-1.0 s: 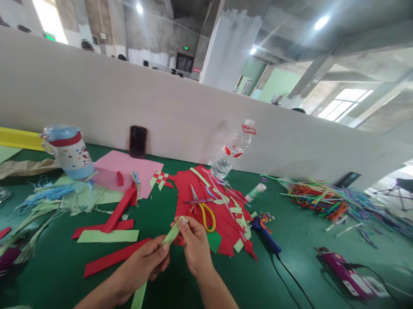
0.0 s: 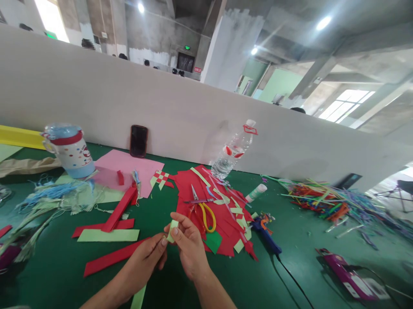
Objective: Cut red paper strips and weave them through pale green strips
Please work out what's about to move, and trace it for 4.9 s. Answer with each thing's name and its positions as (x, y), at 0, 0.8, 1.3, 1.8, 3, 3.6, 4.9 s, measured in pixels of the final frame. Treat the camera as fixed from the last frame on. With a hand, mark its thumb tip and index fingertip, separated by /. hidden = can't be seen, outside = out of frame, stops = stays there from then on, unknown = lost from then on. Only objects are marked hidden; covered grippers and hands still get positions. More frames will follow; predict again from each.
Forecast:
folded pale green paper strip: (172, 231) (179, 233) (179, 236) (153, 275) (163, 242) (159, 244) (165, 241)
folded red paper strip: (116, 257) (116, 257) (116, 257) (116, 257) (118, 258) (112, 259) (108, 251)
left hand: (170, 234)/(165, 256) (173, 240)/(175, 252) (173, 249)/(173, 262) (174, 242)/(168, 259) (99, 263)/(105, 255) (97, 267)/(97, 272) (86, 268)/(95, 252)
right hand: (173, 227)/(172, 214) (192, 213)/(188, 211) (196, 212)/(191, 209) (170, 227)/(165, 227) (178, 222)/(174, 213) (172, 226)/(166, 221) (163, 261)/(154, 253)

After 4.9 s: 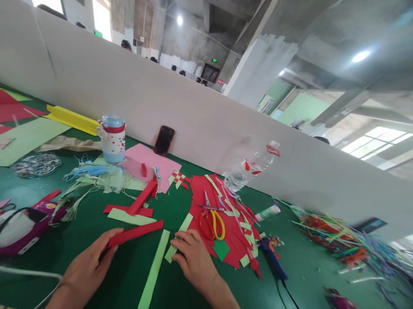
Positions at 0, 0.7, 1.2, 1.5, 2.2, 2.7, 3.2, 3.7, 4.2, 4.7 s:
folded pale green paper strip: (179, 237) (179, 237) (185, 233) (185, 233) (196, 237) (209, 286) (227, 273) (191, 259) (227, 216) (196, 213)
folded red paper strip: (136, 233) (151, 230) (152, 234) (154, 236) (151, 235) (150, 236) stops
left hand: (114, 242)/(119, 231) (133, 239)/(134, 229) (132, 242)/(134, 232) stops
right hand: (175, 254)/(169, 246) (184, 243)/(179, 249) (195, 233)/(183, 235) (192, 234)/(181, 233) (221, 202)/(222, 197) (222, 261)/(217, 253) (224, 272)/(222, 263) (197, 235)/(191, 233) (221, 225)/(212, 226) (189, 231)/(195, 223)

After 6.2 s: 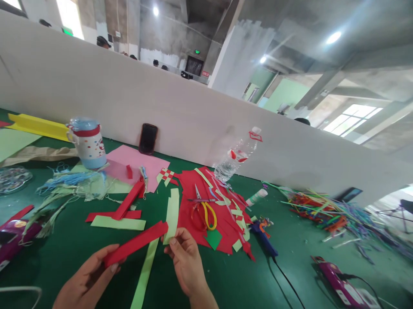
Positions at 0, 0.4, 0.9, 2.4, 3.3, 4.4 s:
folded pale green paper strip: (172, 216) (152, 229) (129, 241) (126, 238) (135, 233) (143, 246)
folded red paper strip: (136, 243) (141, 247) (151, 248) (162, 250) (162, 257) (135, 277)
left hand: (115, 259)/(114, 247) (129, 262)/(130, 247) (130, 259)/(137, 245) (120, 233)/(105, 211) (129, 257)/(131, 245) (129, 263)/(137, 240)
right hand: (171, 236)/(172, 238) (152, 251)/(156, 252) (144, 271)/(137, 272) (138, 251)/(139, 261) (141, 252)/(143, 249) (136, 260)/(128, 236)

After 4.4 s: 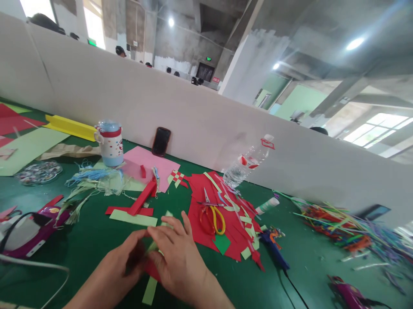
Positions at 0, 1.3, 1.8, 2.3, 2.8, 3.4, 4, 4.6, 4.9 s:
folded pale green paper strip: (155, 243) (155, 239) (137, 225) (145, 228) (134, 253) (134, 253) (134, 253) (134, 253) (138, 244)
folded red paper strip: (150, 269) (148, 259) (124, 268) (136, 294) (139, 288) (155, 291) stops
left hand: (144, 256)/(151, 235) (152, 232)/(150, 233) (121, 234)/(118, 233) (122, 251)/(120, 247) outside/(114, 300) outside/(128, 287) outside/(124, 285) outside/(127, 288) outside/(127, 287)
right hand: (152, 252)/(146, 230) (158, 236)/(157, 236) (171, 233)/(165, 222) (157, 269)/(154, 252) (144, 280)/(131, 280) outside/(126, 285) outside/(126, 288) outside/(128, 283) (119, 300)/(123, 263)

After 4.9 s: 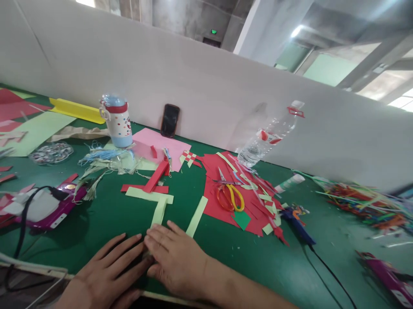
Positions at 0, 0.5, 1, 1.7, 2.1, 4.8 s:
folded pale green paper strip: (157, 219) (155, 230) (158, 230) (164, 227) stops
left hand: (138, 277)/(152, 257) (136, 277)/(154, 257) (139, 276)/(160, 262) (139, 282)/(154, 265) (139, 283)/(153, 266) (149, 295)/(157, 258)
right hand: (146, 269)/(145, 236) (161, 225)/(156, 213) (158, 234)/(154, 225) (156, 236)/(154, 225) (157, 235)/(154, 225) (198, 214)/(197, 215)

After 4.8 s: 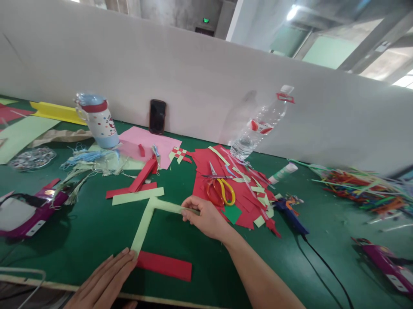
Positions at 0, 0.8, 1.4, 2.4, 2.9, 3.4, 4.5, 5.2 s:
second pale green paper strip: (173, 208) (156, 265) (166, 250) (201, 251) (201, 236) (201, 236) (197, 242) (193, 239)
left hand: (133, 296)/(139, 259) (135, 294)/(139, 270) (120, 266)/(146, 246) (140, 258)/(140, 262) (140, 257)/(140, 258) (140, 255)/(144, 258) (140, 255)/(146, 248) (144, 269)/(148, 257)
right hand: (183, 211)/(182, 212) (173, 235)/(166, 242) (140, 304)/(145, 293) (202, 292)/(196, 295) (193, 266)/(188, 270) (183, 270)/(184, 249) (180, 290)/(186, 267) (174, 269)/(170, 276)

